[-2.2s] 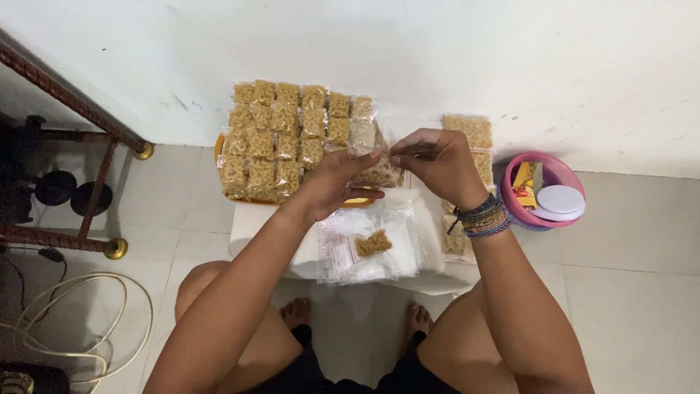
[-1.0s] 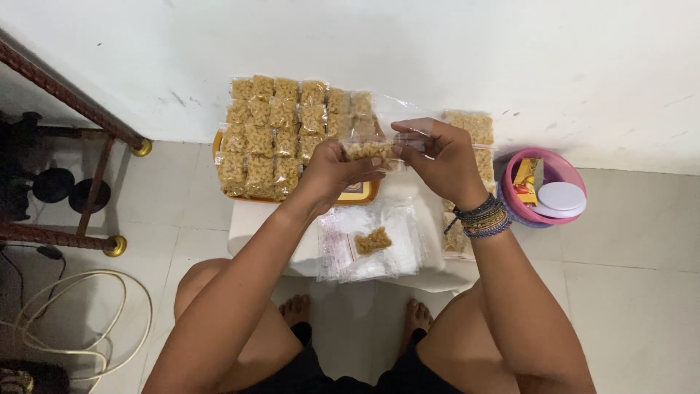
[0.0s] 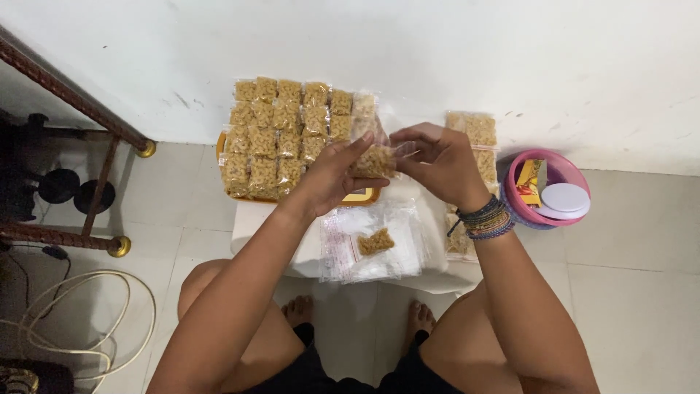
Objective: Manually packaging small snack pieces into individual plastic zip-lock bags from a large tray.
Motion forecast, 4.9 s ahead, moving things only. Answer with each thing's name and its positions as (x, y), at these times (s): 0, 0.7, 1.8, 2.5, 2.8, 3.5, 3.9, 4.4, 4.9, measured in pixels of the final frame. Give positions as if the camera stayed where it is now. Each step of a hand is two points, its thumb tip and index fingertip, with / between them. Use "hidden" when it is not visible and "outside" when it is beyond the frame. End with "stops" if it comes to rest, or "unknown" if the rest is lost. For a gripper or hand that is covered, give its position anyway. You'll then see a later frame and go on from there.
large clear zip-lock bag: (381, 142) (383, 140) (320, 80) (311, 78) (318, 86) (336, 100) (343, 108) (352, 114) (361, 125)
small yellow snack packet: hidden hidden hidden (330, 160) (362, 140) (423, 123) (433, 125) (439, 128) (428, 134)
left hand: (369, 134)/(383, 147) (377, 165)/(380, 156) (310, 111)/(305, 116) (310, 104)/(306, 104) (314, 110)/(310, 104) (327, 122)/(322, 115) (338, 127)/(333, 119) (344, 133)/(342, 123) (354, 140)/(354, 129)
right hand: (390, 163)/(395, 137) (388, 152)/(391, 143) (303, 182)/(298, 160) (327, 171)/(326, 146) (354, 158)/(364, 138) (418, 127)/(434, 115) (430, 130)/(440, 120) (433, 124)/(437, 118) (426, 125)/(431, 121)

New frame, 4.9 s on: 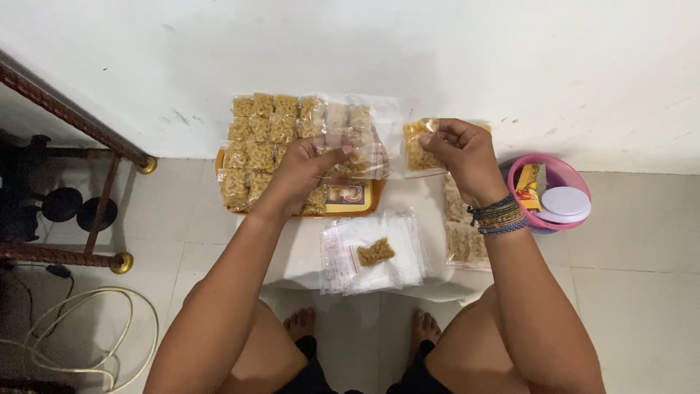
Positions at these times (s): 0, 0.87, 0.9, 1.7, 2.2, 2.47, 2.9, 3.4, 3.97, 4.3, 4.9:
large clear zip-lock bag: (357, 139) (367, 149) (367, 148) (374, 151) (373, 148) (373, 150) stops
small yellow snack packet: (422, 146) (397, 156) (397, 156) (381, 151) (377, 147) (372, 149) (366, 152) stops
left hand: (350, 153)/(350, 143) (353, 152)/(359, 159) (353, 152)/(359, 159) (364, 160)/(366, 159) (362, 151)/(363, 153) (368, 159)/(367, 158) (368, 153)/(365, 160) (369, 152)/(370, 166) (366, 156)/(365, 159) (367, 158)/(365, 158) (348, 128)/(367, 150)
right hand: (420, 137)/(425, 133) (417, 152)/(410, 130) (416, 154)/(410, 132) (404, 153)/(404, 128) (422, 132)/(407, 136) (402, 153)/(398, 140) (396, 163)/(395, 142) (399, 167)/(395, 143) (400, 171)/(395, 148) stops

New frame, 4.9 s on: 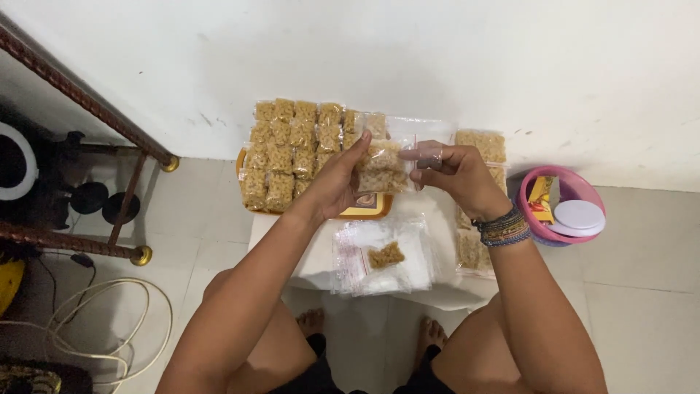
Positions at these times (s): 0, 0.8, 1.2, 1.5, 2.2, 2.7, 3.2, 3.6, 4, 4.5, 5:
large clear zip-lock bag: (394, 155) (384, 151) (385, 155) (384, 156) (352, 127) (337, 120) (350, 127) (347, 130) (346, 125) (359, 134) (368, 146)
small yellow snack packet: hidden hidden hidden hidden hidden hidden hidden (338, 188) (383, 169) (450, 140) (455, 141)
left hand: (368, 131)/(383, 153) (367, 154)/(366, 160) (366, 151)/(364, 163) (370, 150)/(369, 160) (337, 123)/(334, 134) (334, 118)/(321, 131) (337, 123)/(331, 137) (323, 117)/(325, 132) (321, 112)/(323, 128) (343, 117)/(334, 137) (351, 136)/(349, 149)
right hand: (414, 178)/(408, 156) (417, 165)/(413, 145) (410, 167)/(404, 147) (406, 168)/(401, 147) (430, 136)/(424, 139) (354, 196)/(347, 188) (330, 204)/(330, 194) (342, 182)/(338, 179) (391, 150)/(390, 153) (445, 128)/(457, 127) (447, 141)/(452, 117)

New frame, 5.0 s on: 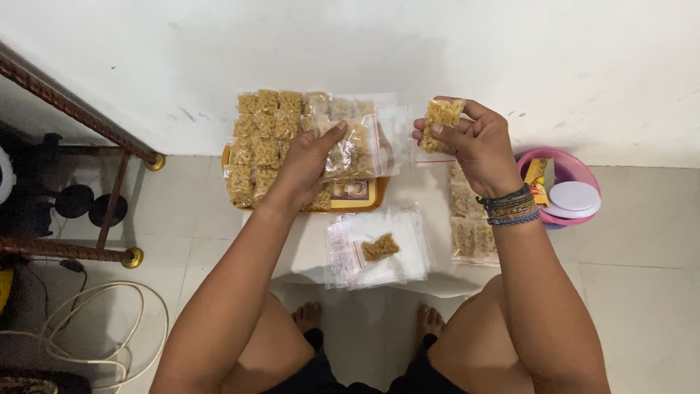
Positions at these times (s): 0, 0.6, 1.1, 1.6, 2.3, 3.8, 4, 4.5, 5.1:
large clear zip-lock bag: (354, 138) (360, 141) (357, 141) (360, 144) (369, 155) (371, 150) (370, 150) (375, 152) (373, 155)
small yellow snack packet: (441, 127) (438, 134) (432, 127) (425, 151) (409, 150) (376, 140) (372, 140) (368, 132) (364, 133)
left hand: (336, 128)/(336, 141) (337, 134)/(338, 147) (343, 126)/(339, 144) (339, 134)/(342, 141) (359, 134)/(354, 151) (367, 148)/(358, 147) (366, 148)/(359, 147) (373, 152)/(367, 151) (368, 145)/(362, 152)
right hand: (432, 127)/(437, 102) (434, 121)/(446, 126) (431, 127)/(445, 127) (422, 138)/(424, 135) (417, 142)/(416, 126) (418, 123)/(406, 135) (416, 123)/(400, 141) (413, 129)/(398, 137) (415, 134)/(397, 135)

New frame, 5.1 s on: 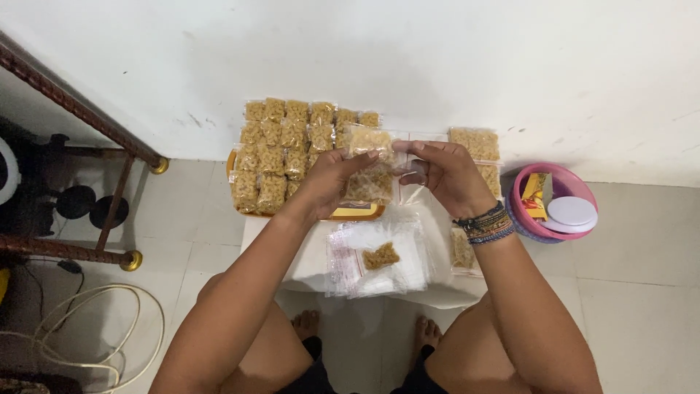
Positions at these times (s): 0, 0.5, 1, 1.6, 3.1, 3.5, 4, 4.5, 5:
right hand: (420, 145)/(402, 145) (410, 157)/(396, 149) (404, 160)/(392, 151) (413, 161)/(401, 149) (397, 163)/(397, 157) (403, 158)/(397, 148) (399, 164)/(402, 149) (405, 168)/(405, 143) (402, 163)/(405, 150)

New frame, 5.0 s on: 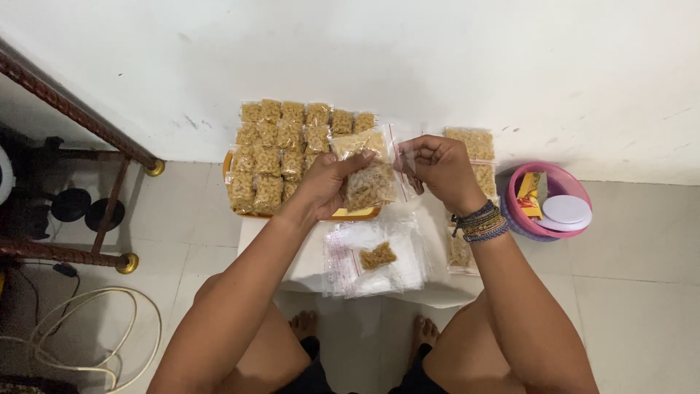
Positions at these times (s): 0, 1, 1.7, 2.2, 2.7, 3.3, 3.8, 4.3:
large clear zip-lock bag: (372, 166) (375, 169) (365, 156) (372, 145) (381, 148) (407, 155) (398, 184) (398, 184)
left hand: (367, 157)/(366, 165) (375, 169)/(368, 175) (373, 154)/(364, 158) (370, 148)/(362, 152) (375, 149)/(374, 165) (373, 151)/(369, 140) (382, 169)/(379, 167) (383, 166)/(382, 157)
right hand: (398, 163)/(401, 150) (404, 164)/(404, 151) (416, 135)/(413, 135) (389, 147)/(383, 144) (405, 137)/(401, 137) (425, 141)/(423, 138) (408, 164)/(403, 156) (414, 165)/(409, 153)

